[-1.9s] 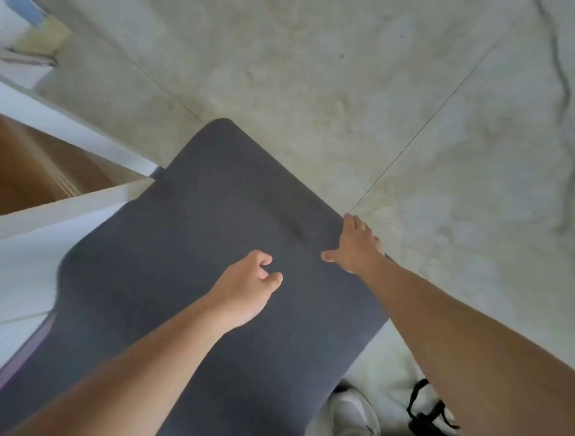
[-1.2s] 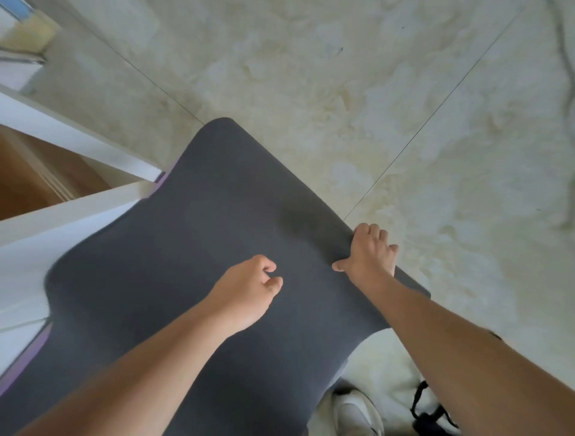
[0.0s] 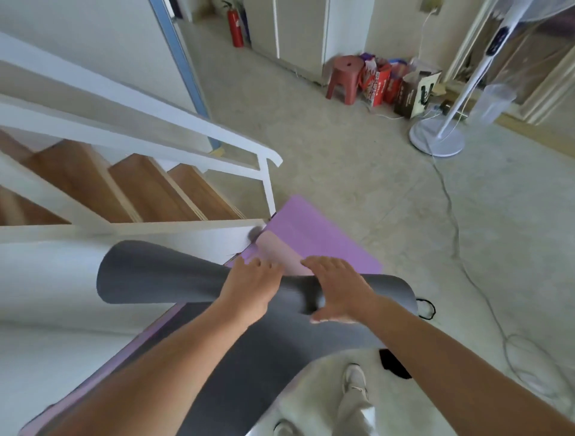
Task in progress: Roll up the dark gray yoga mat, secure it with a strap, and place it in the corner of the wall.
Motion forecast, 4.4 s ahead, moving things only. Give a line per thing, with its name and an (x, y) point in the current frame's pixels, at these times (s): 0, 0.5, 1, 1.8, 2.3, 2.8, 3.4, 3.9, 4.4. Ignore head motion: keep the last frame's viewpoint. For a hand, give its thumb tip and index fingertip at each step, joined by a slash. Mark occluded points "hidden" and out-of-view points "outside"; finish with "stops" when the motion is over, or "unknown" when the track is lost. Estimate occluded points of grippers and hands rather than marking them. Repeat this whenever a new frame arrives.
dark gray yoga mat: (261, 319) outside outside outside outside outside outside outside outside
left hand: (252, 309)/(264, 282) outside/(218, 426) outside outside outside outside outside outside outside
right hand: (310, 319)/(302, 265) outside/(275, 384) outside outside outside outside outside outside outside

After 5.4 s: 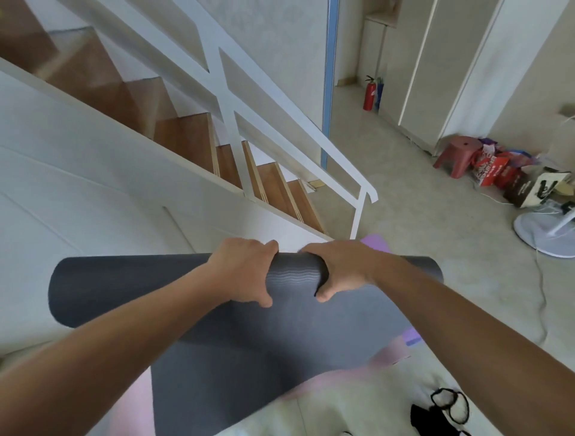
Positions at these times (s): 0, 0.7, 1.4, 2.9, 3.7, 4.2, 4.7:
dark gray yoga mat: (265, 301) (252, 314) (296, 401) (351, 406) outside outside outside
left hand: (269, 301)/(266, 260) (247, 326)/(241, 293) outside/(274, 404) outside/(320, 399) outside outside outside
right hand: (316, 301)/(300, 260) (285, 316)/(244, 253) (323, 397)/(277, 359) (382, 411)/(338, 360) outside/(287, 399) outside/(241, 434) outside

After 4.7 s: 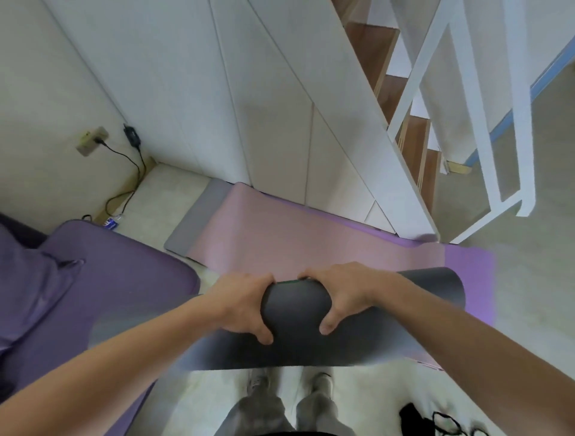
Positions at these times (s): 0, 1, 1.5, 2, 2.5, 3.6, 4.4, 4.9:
dark gray yoga mat: (292, 324) (287, 313) (282, 309) (284, 306) (286, 303) (271, 269) (276, 278) (274, 275)
left hand: (274, 340)/(274, 294) (270, 329)/(272, 279) (260, 324)/(266, 270) (262, 312)/(269, 251) (265, 318)/(277, 245) (257, 286)/(260, 218) (255, 280)/(266, 210) (259, 289)/(262, 208)
right hand: (323, 334)/(301, 280) (315, 325)/(285, 265) (304, 318)/(276, 255) (298, 300)/(277, 255) (308, 293)/(287, 255) (299, 267)/(270, 222) (295, 262)/(266, 216) (302, 269)/(278, 226)

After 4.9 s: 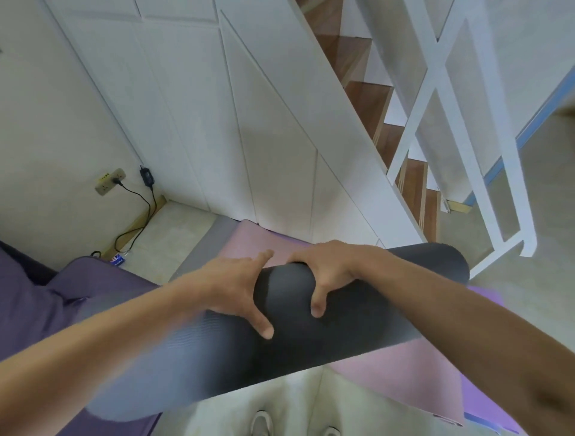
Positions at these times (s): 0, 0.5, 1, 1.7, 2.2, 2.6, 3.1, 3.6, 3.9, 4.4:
dark gray yoga mat: (283, 319) (273, 330) (266, 328) (269, 327) (276, 316) (263, 310) (264, 310) (251, 308) (251, 295) (246, 306)
left hand: (269, 334)/(272, 253) (278, 318)/(275, 277) (269, 313)/(271, 287) (257, 319)/(269, 286) (258, 325)/(273, 255) (262, 304)/(268, 273) (252, 315)/(254, 259) (264, 289)/(263, 270) (240, 314)/(261, 234) (260, 289)/(247, 266)
right hand: (311, 314)/(287, 270) (318, 322)/(282, 261) (317, 328)/(270, 261) (315, 333)/(266, 262) (302, 311)/(275, 253) (306, 318)/(274, 254) (292, 313)/(269, 244) (298, 310)/(262, 251) (282, 298)/(261, 236) (284, 295)/(284, 250)

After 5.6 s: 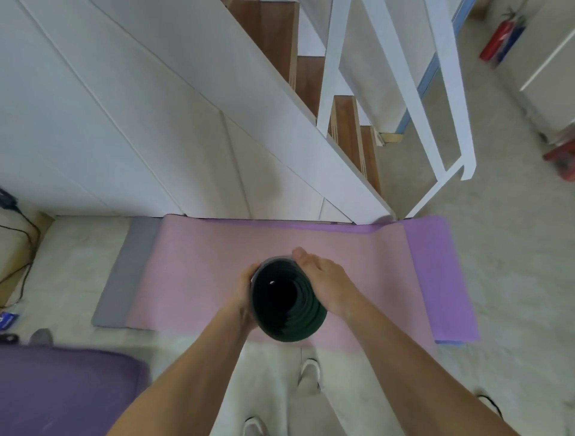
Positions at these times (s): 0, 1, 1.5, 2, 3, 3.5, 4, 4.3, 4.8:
dark gray yoga mat: (287, 300) (291, 254) (300, 262) (325, 280) (410, 361) (402, 353) (357, 308) (338, 292) (332, 283)
wide black strap: hidden (429, 419) (429, 419) (429, 419) (429, 419) (428, 416) (418, 379) (396, 336) (349, 302)
left hand: (264, 265)/(288, 275) (274, 233)/(284, 242) (302, 246)/(297, 250) (319, 302)/(321, 265) (425, 387)/(433, 363) (424, 378)/(430, 354) (409, 317)/(407, 292) (395, 294)/(389, 270) (364, 288)/(366, 271)
right hand: (295, 247)/(287, 260) (305, 231)/(297, 245) (305, 254)/(319, 250) (334, 276)/(341, 267) (432, 411)/(432, 412) (426, 414)/(439, 428) (426, 385)/(432, 388) (404, 333)/(408, 334) (352, 297)/(353, 293)

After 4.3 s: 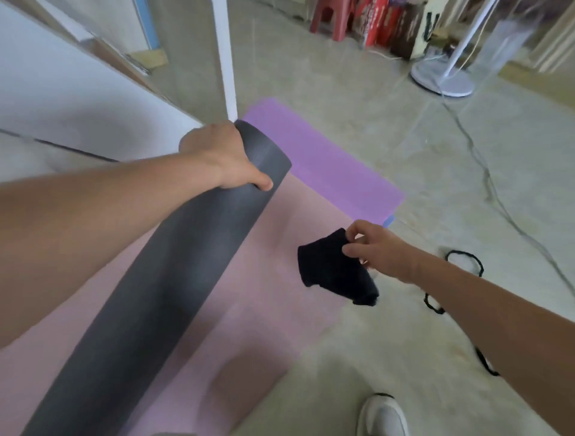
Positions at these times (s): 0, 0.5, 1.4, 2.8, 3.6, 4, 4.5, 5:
dark gray yoga mat: (157, 288) (171, 283) (117, 303) (140, 339) (139, 334) (137, 334) stops
wide black strap: (336, 268) (231, 289) (178, 291) (147, 315) (139, 326) (150, 335) (160, 335) (159, 342)
left hand: (277, 187)/(233, 152) (234, 241)/(217, 214) (93, 324)/(102, 282) (126, 303)/(113, 292) (119, 303)/(134, 303) (131, 322)/(136, 299) (134, 317)/(134, 290) (130, 357)/(135, 288)
right hand: (344, 252)/(352, 246) (228, 275)/(224, 266) (176, 276)/(171, 269) (137, 316)/(136, 301) (143, 371)/(140, 365) (150, 331)/(174, 334) (197, 365)/(199, 349) (230, 367)/(232, 363)

